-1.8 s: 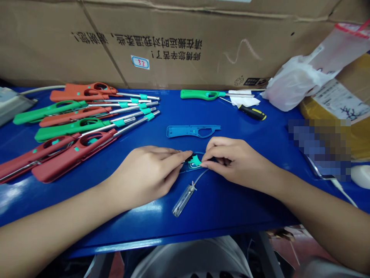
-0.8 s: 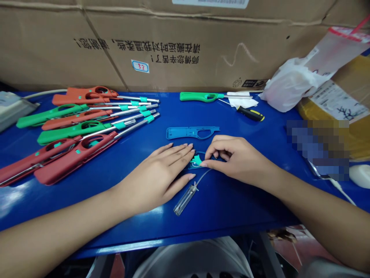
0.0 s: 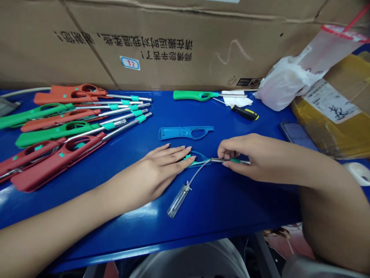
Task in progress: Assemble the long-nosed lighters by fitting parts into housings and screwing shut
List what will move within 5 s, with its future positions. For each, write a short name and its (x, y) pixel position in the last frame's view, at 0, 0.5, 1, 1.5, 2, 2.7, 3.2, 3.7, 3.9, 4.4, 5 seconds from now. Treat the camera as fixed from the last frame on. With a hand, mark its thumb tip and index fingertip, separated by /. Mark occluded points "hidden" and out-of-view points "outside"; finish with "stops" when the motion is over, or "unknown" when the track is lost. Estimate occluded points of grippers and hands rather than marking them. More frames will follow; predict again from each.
right hand: (228, 163)/(223, 166) (222, 160)/(216, 163) (228, 158)/(210, 158) (220, 158)/(215, 162) (218, 159)/(218, 163) (212, 162)/(212, 159) (218, 160)/(209, 164) (217, 160)/(210, 162) (217, 161)/(208, 164) (217, 160)/(207, 159) (226, 164)/(209, 159)

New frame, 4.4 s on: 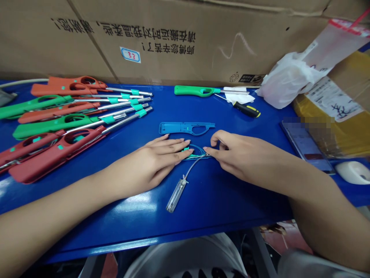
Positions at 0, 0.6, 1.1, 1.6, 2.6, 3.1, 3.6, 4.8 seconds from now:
blue lighter body with green trigger and metal nozzle: (195, 153) (196, 153) (196, 155) (197, 156) (198, 161) (198, 161) (196, 161) (186, 164)
left hand: (175, 163)/(195, 155) (176, 163)/(195, 154) (177, 164)/(195, 155) (180, 167)/(197, 157) (184, 175)/(195, 166) (184, 175)/(194, 163) (183, 174)/(196, 168) (179, 201)/(173, 201)
right hand: (218, 156)/(208, 155) (226, 160)/(209, 155) (219, 161)/(210, 156) (211, 154)/(223, 161) (213, 160)/(219, 161) (211, 151)/(215, 156) (210, 167)/(208, 175) (201, 179)/(189, 167)

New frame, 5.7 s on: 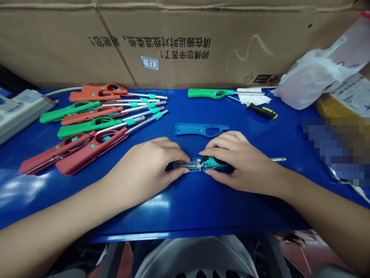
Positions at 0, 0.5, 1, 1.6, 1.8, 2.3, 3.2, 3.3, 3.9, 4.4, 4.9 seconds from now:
blue lighter body with green trigger and metal nozzle: (206, 163) (206, 164) (205, 162) (205, 155) stops
clear fuel tank with tube: (186, 164) (188, 166) (187, 165) (187, 157) hidden hidden hidden hidden hidden (191, 158) (191, 158)
left hand: (187, 169)/(191, 165) (191, 168)/(195, 166) (186, 165)/(190, 163) (192, 167)/(205, 161) (191, 166)/(203, 162) stops
right hand: (208, 170)/(200, 159) (208, 170)/(200, 160) (210, 166)/(200, 153) (216, 159)/(208, 152) (216, 158)/(208, 151) (217, 158)/(207, 151) (216, 158)/(208, 153) (215, 159)/(208, 154) (222, 157)/(211, 152) (221, 157)/(209, 153) (229, 153)/(226, 152)

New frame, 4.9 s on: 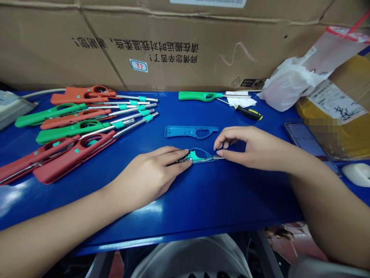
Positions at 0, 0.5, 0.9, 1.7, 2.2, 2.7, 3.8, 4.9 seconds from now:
blue housing cover half: (191, 131) (191, 131) (191, 131) (191, 131) (191, 131) (191, 131) (191, 132) (187, 141)
clear fuel tank with tube: (181, 161) hidden hidden hidden hidden (176, 162) (172, 162) (172, 162)
left hand: (181, 169)/(192, 163) (179, 168)/(190, 160) (177, 165)/(189, 158) (180, 167)/(192, 162) (183, 168)/(194, 163) (177, 152)/(181, 150) (165, 140)/(170, 126) (171, 152)/(174, 137)
right hand: (218, 154)/(215, 153) (222, 157)/(218, 164) (219, 155)/(214, 160) (212, 159)/(214, 163) (210, 157)/(217, 158) (215, 158)/(219, 158) (215, 132)/(212, 128) (223, 134)/(225, 138)

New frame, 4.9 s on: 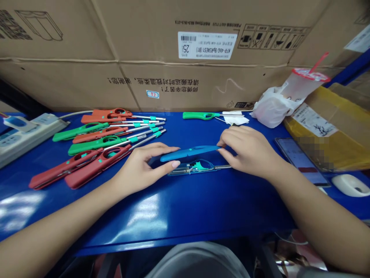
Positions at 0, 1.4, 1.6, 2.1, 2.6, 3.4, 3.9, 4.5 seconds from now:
blue lighter body with green trigger and metal nozzle: (197, 167) (192, 171) (191, 172) (191, 172) (192, 172) (192, 172) (192, 173) (192, 170)
blue housing cover half: (191, 153) (189, 166) stops
left hand: (178, 161)/(181, 150) (179, 175)/(185, 166) (180, 176)/(186, 166) (181, 176)/(186, 165) (180, 177)/(185, 166) (180, 175)/(184, 163) (180, 175)/(184, 165) (176, 174)/(181, 164)
right hand: (220, 147)/(222, 150) (199, 173)/(194, 164) (200, 173)/(195, 164) (201, 174)/(195, 163) (201, 174)/(195, 163) (200, 173)/(194, 163) (200, 174)/(194, 164) (210, 170)/(199, 163)

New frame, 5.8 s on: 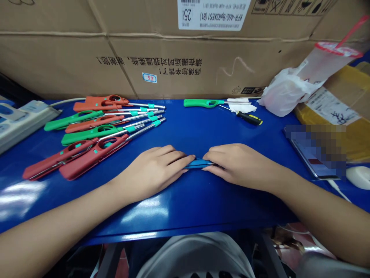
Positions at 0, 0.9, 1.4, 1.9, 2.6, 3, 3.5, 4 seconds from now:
left hand: (185, 170)/(192, 157) (180, 168)/(189, 157) (179, 170)/(190, 158) (179, 167)/(189, 155) (180, 169)/(191, 156) (179, 170)/(191, 155) (180, 171)/(190, 157) (176, 172)/(188, 157)
right hand: (206, 168)/(206, 166) (215, 166)/(217, 168) (217, 167)/(219, 174) (214, 164)/(215, 167) (204, 164)/(214, 161) (205, 163)/(216, 159) (206, 162)/(219, 161) (208, 162)/(219, 163)

